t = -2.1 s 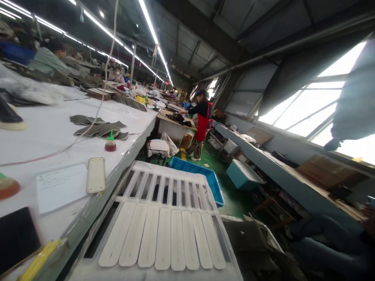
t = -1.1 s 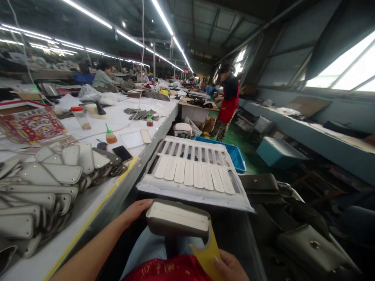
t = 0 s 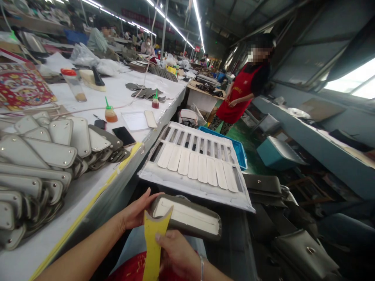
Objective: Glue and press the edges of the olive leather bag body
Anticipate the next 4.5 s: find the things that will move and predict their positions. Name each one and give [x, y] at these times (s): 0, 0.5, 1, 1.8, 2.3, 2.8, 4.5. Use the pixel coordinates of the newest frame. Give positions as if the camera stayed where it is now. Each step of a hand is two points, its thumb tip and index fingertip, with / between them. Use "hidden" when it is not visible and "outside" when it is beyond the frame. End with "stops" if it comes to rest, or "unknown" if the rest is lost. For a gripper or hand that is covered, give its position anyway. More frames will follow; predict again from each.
olive leather bag body: [187, 218] [187, 219] [189, 220] [189, 219] [190, 214] [193, 220] [177, 219]
yellow plastic scraper: [154, 245] [150, 233] [156, 226] [158, 231] hidden hidden [245, 220]
left hand: [152, 189]/[165, 195] [154, 191]/[164, 193] [158, 188]/[166, 192] [164, 189]/[167, 194] [175, 203]/[177, 197] [183, 196]/[179, 185] [163, 206]/[162, 192]
right hand: [155, 235]/[150, 247] [154, 224]/[145, 237] [161, 219]/[151, 233] [163, 222]/[152, 234] unknown

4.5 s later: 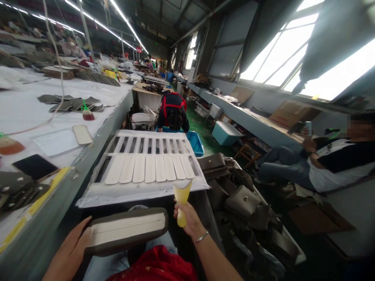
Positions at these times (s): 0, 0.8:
yellow plastic scraper: [182, 201] [177, 190]
left hand: [92, 229]/[94, 214] [156, 233]/[160, 207]
right hand: [177, 204]/[178, 203] [173, 186]/[171, 190]

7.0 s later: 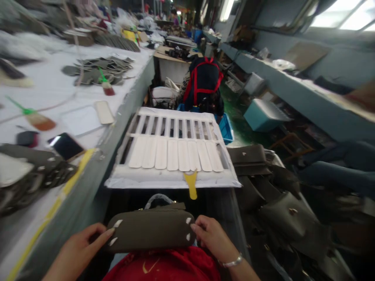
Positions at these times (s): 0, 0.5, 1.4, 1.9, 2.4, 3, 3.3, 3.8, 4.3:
olive leather bag body: [161, 208] [157, 209] [152, 212] [155, 209] [167, 213] [158, 216] [157, 215] [156, 215] [158, 211]
right hand: [192, 225]/[195, 233] [187, 222]/[194, 231] [185, 223]/[192, 234] [187, 222]/[193, 231] [192, 226]/[195, 233] [195, 227]/[196, 233] [196, 228]/[198, 233] [194, 229]/[199, 231] [191, 228]/[193, 207]

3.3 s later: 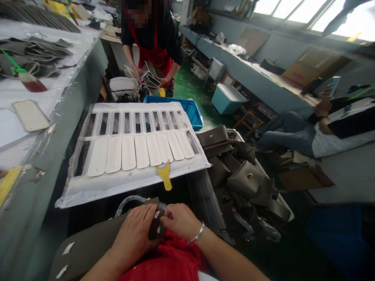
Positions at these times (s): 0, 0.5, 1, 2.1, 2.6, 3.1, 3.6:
olive leather bag body: [118, 220] [116, 221] [120, 215] [113, 217] [102, 222] [95, 225] [109, 221]
olive leather base panel with studs: [105, 243] [105, 245] [106, 244] [104, 242] [100, 240] [93, 247] [103, 244]
left hand: [158, 231]/[159, 208] [156, 238]/[157, 208] [137, 250]/[145, 227] [97, 259]/[103, 224] [46, 262]/[58, 240] [45, 263]/[58, 241] [52, 261]/[66, 238]
right hand: [164, 218]/[166, 222] [162, 220]/[168, 221] [158, 220]/[160, 200] [99, 273]/[103, 223] [108, 262]/[107, 220] outside/[78, 236] [135, 272]/[124, 234]

